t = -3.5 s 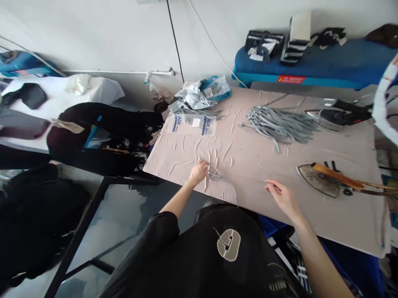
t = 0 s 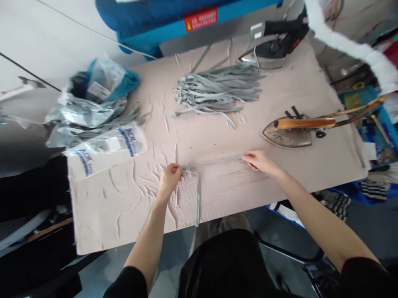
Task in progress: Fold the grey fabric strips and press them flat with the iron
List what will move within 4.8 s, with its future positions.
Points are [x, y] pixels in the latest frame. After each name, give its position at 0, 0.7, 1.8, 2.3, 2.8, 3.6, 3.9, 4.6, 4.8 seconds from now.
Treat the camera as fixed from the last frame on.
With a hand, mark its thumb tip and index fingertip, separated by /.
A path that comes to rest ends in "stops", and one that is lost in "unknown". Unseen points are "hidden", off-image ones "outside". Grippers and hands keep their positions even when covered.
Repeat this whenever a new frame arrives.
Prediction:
steam iron with wooden handle: [289, 132] [289, 132] [289, 132] [272, 155] [262, 157] [250, 158] [246, 158] [225, 161] [222, 161]
left hand: [182, 168]/[182, 169] [237, 169]/[240, 156] [236, 175]/[241, 159] [237, 175]/[241, 159] [232, 173]/[236, 160] [217, 171]/[223, 163] [214, 173]/[220, 164] [198, 173]/[202, 170] [195, 168]/[197, 171]
right hand: [241, 156]/[248, 163] [242, 173]/[238, 160] [283, 134]/[291, 112] [277, 154]/[282, 130] [264, 161]/[268, 135] [253, 159]/[257, 132] [246, 160]/[250, 134] [223, 162]/[227, 137] [219, 162]/[222, 136]

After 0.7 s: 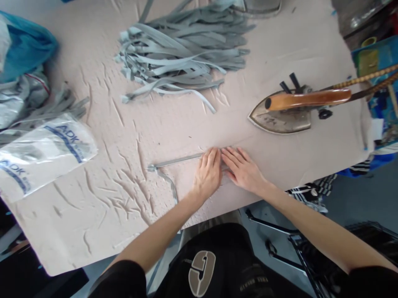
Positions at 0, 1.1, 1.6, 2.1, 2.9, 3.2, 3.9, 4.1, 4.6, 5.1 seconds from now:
steam iron with wooden handle: [284, 111] [284, 111] [261, 145] [250, 148] [235, 150] [230, 152] [204, 157] [200, 159] [201, 158] [191, 161]
left hand: [219, 167]/[222, 150] [220, 172]/[224, 153] [221, 173]/[224, 152] [214, 171]/[218, 155] [195, 172]/[202, 160] [192, 174]/[199, 162] [171, 176]/[177, 171] [167, 171]/[170, 173] [161, 172]/[167, 175] [162, 188]/[168, 174]
right hand: [226, 170]/[220, 156] [276, 119]/[289, 84] [268, 146]/[275, 112] [251, 156]/[257, 120] [237, 155]/[242, 118] [229, 157]/[233, 121] [199, 163]/[202, 128] [193, 164]/[194, 127] [194, 165]/[195, 127] [182, 170]/[183, 130]

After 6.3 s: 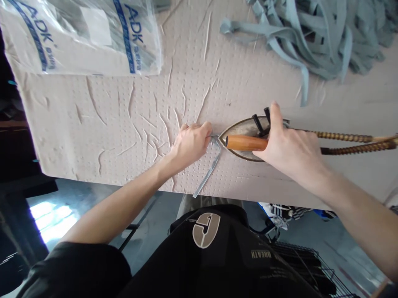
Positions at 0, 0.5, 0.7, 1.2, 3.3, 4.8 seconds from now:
steam iron with wooden handle: [250, 140] [251, 140] [252, 140] [257, 139] [330, 154] [347, 150]
knotted grey fabric strip: [216, 144] [221, 145] [222, 145] [219, 145] [237, 138] [299, 150]
left hand: [206, 136]/[208, 135] [209, 136]/[211, 140] [209, 135]/[210, 143] [210, 134]/[210, 136] [194, 138]/[193, 138] [238, 152]/[235, 154]
right hand: [255, 144]/[275, 104] [246, 145]/[273, 106] [248, 146]/[274, 106] [258, 147]/[283, 107] [341, 160]/[357, 140] [255, 149]/[251, 156]

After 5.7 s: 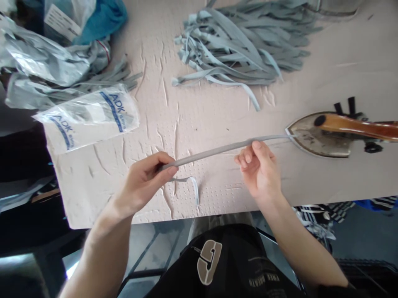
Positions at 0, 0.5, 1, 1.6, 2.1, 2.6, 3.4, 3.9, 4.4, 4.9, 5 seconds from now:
steam iron with wooden handle: [323, 132] [323, 132] [323, 132] [323, 132] [323, 132] [323, 132] [322, 131] [289, 124] [249, 131] [232, 136] [229, 136]
knotted grey fabric strip: [202, 155] [224, 143] [226, 142] [216, 142] [217, 142] [221, 140] [221, 140] [219, 142] [208, 150] [204, 167] [206, 167]
left hand: [175, 168]/[174, 173] [205, 146]/[206, 147] [205, 147]/[205, 148] [204, 146]/[204, 150] [202, 147]/[202, 150] [202, 147]/[202, 151] [202, 147]/[204, 150] [202, 148]/[205, 150] [201, 149]/[204, 150] [202, 151]/[203, 152] [200, 152]/[203, 153]
right hand: [253, 141]/[254, 158] [265, 131]/[266, 140] [269, 134]/[269, 136] [333, 140]/[329, 116] [253, 158]/[247, 141] [256, 150]/[251, 136] [328, 131]/[354, 100] [289, 132]/[310, 94] [247, 139]/[255, 102] [231, 145]/[236, 108] [229, 146]/[232, 108]

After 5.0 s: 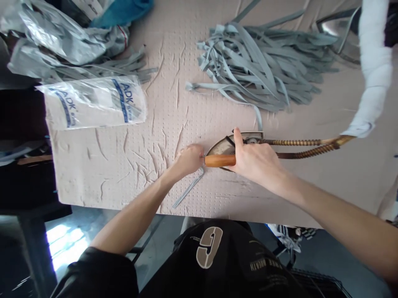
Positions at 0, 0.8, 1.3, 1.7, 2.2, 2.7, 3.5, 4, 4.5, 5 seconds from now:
steam iron with wooden handle: [229, 154] [229, 153] [227, 155] [224, 156] [218, 157] [255, 153] [323, 146] stops
knotted grey fabric strip: [201, 174] [198, 176] [204, 169] [206, 167] [202, 167] [209, 155] [220, 147] [193, 148] [207, 159] [194, 162]
left hand: [199, 158]/[201, 160] [196, 160]/[200, 162] [195, 160]/[199, 158] [193, 160]/[196, 156] [186, 162]/[189, 162] [186, 162]/[187, 163] [210, 149]/[209, 155] [165, 143]/[167, 146] [198, 157]/[199, 153] [242, 151]/[243, 145]
right hand: [226, 162]/[237, 128] [227, 160]/[238, 125] [224, 161]/[237, 126] [223, 161]/[233, 126] [224, 162]/[228, 132] unknown

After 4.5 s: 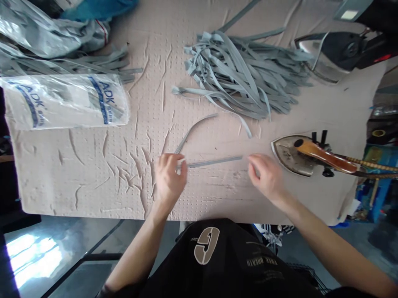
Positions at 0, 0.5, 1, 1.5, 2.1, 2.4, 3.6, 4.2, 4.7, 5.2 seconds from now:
steam iron with wooden handle: [298, 153] [298, 153] [298, 153] [298, 153] [298, 153] [298, 154] [256, 163] [250, 162] [238, 162] [220, 163]
knotted grey fabric strip: [194, 164] [180, 166] stops
knotted grey fabric strip: [207, 94] [207, 94] [207, 94] [207, 94] [218, 93] [214, 95] stops
left hand: [184, 162]/[185, 158] [228, 157]/[229, 151] [231, 155]/[228, 147] [231, 155]/[230, 142] [231, 155]/[228, 141] [231, 155]/[228, 141] [227, 155]/[227, 142] [221, 156]/[221, 143] [206, 159]/[207, 146] [186, 162]/[185, 149]
right hand: [248, 165]/[243, 160] [232, 176]/[228, 161] [233, 173]/[229, 159] [259, 153]/[247, 150] [254, 100]/[248, 91] [303, 150]/[314, 131] [266, 171]/[278, 143] [260, 169]/[269, 141] [245, 169]/[252, 140] [225, 170]/[227, 140]

